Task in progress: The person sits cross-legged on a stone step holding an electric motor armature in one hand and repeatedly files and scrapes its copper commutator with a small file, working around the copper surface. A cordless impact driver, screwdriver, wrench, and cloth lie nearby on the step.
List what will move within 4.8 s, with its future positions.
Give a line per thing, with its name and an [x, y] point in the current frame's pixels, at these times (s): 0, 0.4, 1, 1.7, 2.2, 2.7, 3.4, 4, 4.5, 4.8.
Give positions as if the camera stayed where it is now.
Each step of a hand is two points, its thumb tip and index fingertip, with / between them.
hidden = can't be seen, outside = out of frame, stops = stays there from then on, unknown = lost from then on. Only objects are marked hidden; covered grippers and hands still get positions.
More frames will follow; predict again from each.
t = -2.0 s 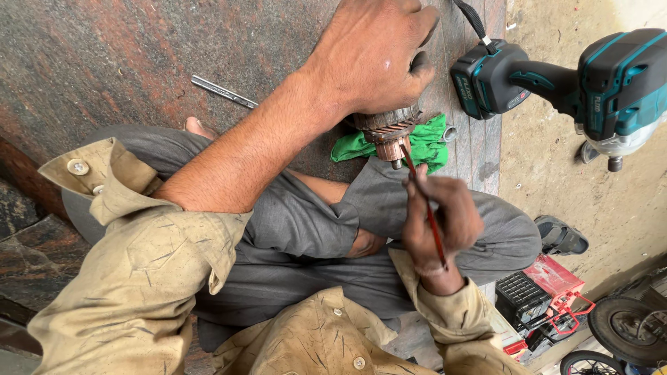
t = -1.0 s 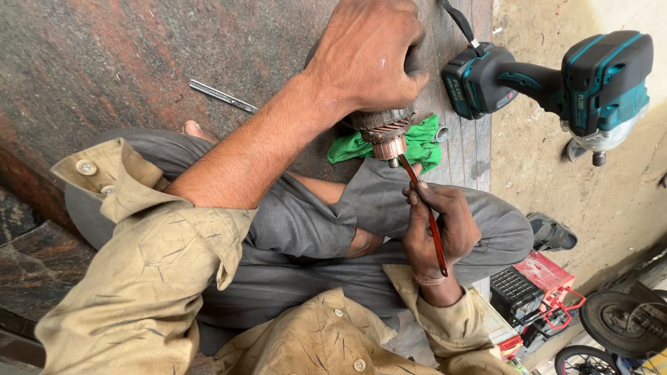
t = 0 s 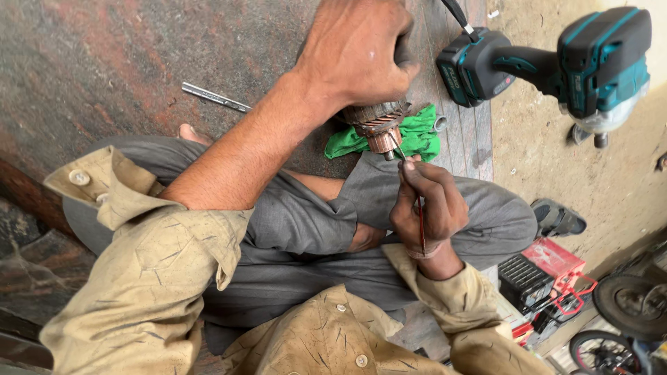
motor armature with copper commutator: [367, 84] [367, 86] [368, 87] [361, 92] [361, 93] [359, 93] [350, 76] [345, 65] stops
thin red file blade: [415, 196] [409, 199] [416, 205] [422, 208] [420, 207] [418, 205] [399, 192] [405, 185] [401, 193] [400, 192]
left hand: [408, 65]/[384, 43] [406, 63]/[382, 46] [406, 65]/[384, 43] [393, 65]/[386, 45] [397, 63]/[387, 45] [394, 68]/[381, 46] [378, 60]/[375, 44] [376, 55]/[371, 37] stops
right hand: [406, 170]/[410, 173] [402, 172]/[407, 177] [408, 183]/[412, 180] [408, 189]/[420, 194] [401, 181]/[415, 188] [400, 179]/[413, 186] [386, 178]/[398, 177] [389, 169]/[400, 167] [386, 171]/[397, 169] [385, 171]/[395, 168]

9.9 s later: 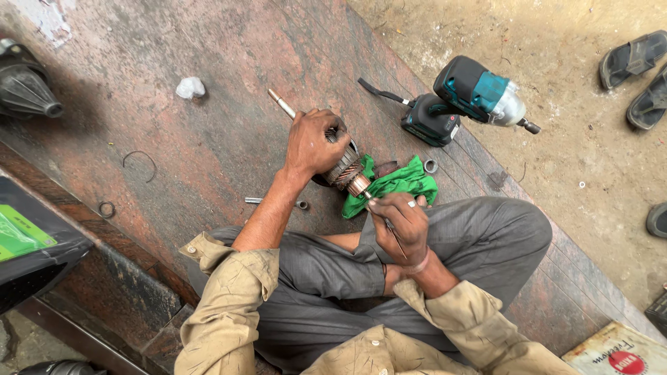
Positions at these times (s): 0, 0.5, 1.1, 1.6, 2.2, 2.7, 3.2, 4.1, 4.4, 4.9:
thin red file blade: [388, 225] [387, 229] [388, 224] [395, 225] [399, 224] [390, 229] [391, 229] [398, 205] [396, 202] [400, 215]
right hand: [374, 209]/[375, 208] [376, 212]/[376, 212] [377, 210]/[376, 209] [380, 211]/[382, 210] [381, 211]/[387, 211] [377, 213]/[376, 212] [379, 212]/[378, 209] [381, 199]/[388, 195] [382, 198]/[388, 194] [380, 204]/[385, 200]

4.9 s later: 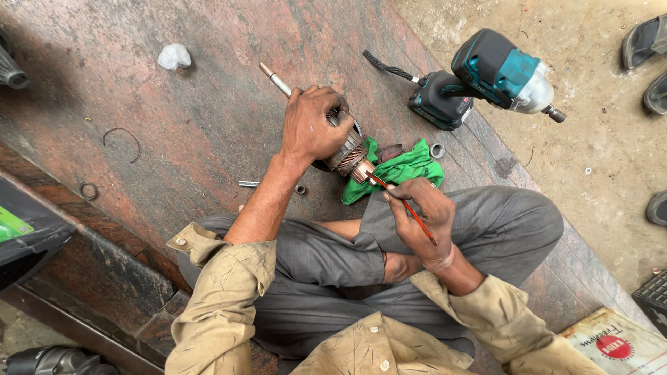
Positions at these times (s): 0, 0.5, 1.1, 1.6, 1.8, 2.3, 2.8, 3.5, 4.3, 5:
thin red file blade: [405, 205] [397, 206] [405, 208] [399, 208] [404, 213] [402, 213] [399, 208] [426, 204] [415, 206] [412, 206]
left hand: [346, 120]/[340, 113] [347, 121]/[340, 112] [347, 120]/[339, 113] [347, 120]/[341, 111] [348, 120]/[340, 111] [348, 119]/[342, 111] [347, 118]/[341, 110] [345, 123]/[341, 118] [343, 132]/[340, 121] [359, 126]/[350, 118]
right hand: [384, 193]/[391, 189] [381, 194]/[386, 192] [384, 196]/[390, 194] [383, 195]/[387, 192] [385, 199]/[388, 196] [383, 197]/[386, 195] [383, 196]/[387, 193] [403, 197]/[411, 191] [391, 200]/[399, 192] [391, 195]/[397, 191]

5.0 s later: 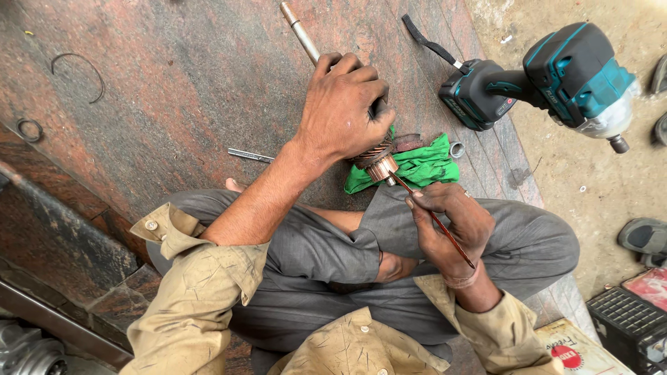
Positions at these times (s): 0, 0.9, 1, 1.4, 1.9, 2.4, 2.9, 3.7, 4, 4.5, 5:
thin red file blade: [434, 218] [422, 227] [421, 226] [415, 225] [414, 226] [417, 225] [424, 212] [421, 231] [410, 223] [414, 226] [418, 229]
right hand: [410, 199]/[420, 198] [402, 199]/[407, 203] [402, 197]/[407, 201] [402, 198]/[404, 199] [402, 202]/[400, 201] [404, 199]/[403, 201] [406, 194]/[415, 194] [404, 200]/[405, 203] stops

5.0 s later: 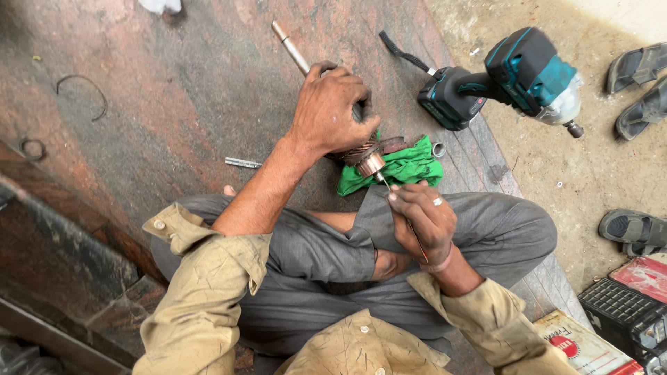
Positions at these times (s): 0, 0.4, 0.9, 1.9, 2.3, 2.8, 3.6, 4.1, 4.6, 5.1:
thin red file blade: [407, 220] [411, 214] [426, 191] [412, 212] [415, 206] [419, 202] [417, 210] [413, 211] [407, 218] [405, 213]
right hand: [390, 195]/[390, 195] [393, 194]/[397, 194] [404, 183]/[412, 179] [393, 192]/[400, 194] [395, 186]/[405, 186] [399, 185]/[409, 187] [396, 191]/[406, 191] [394, 195]/[407, 196] [390, 195]/[396, 200] [388, 189]/[397, 194]

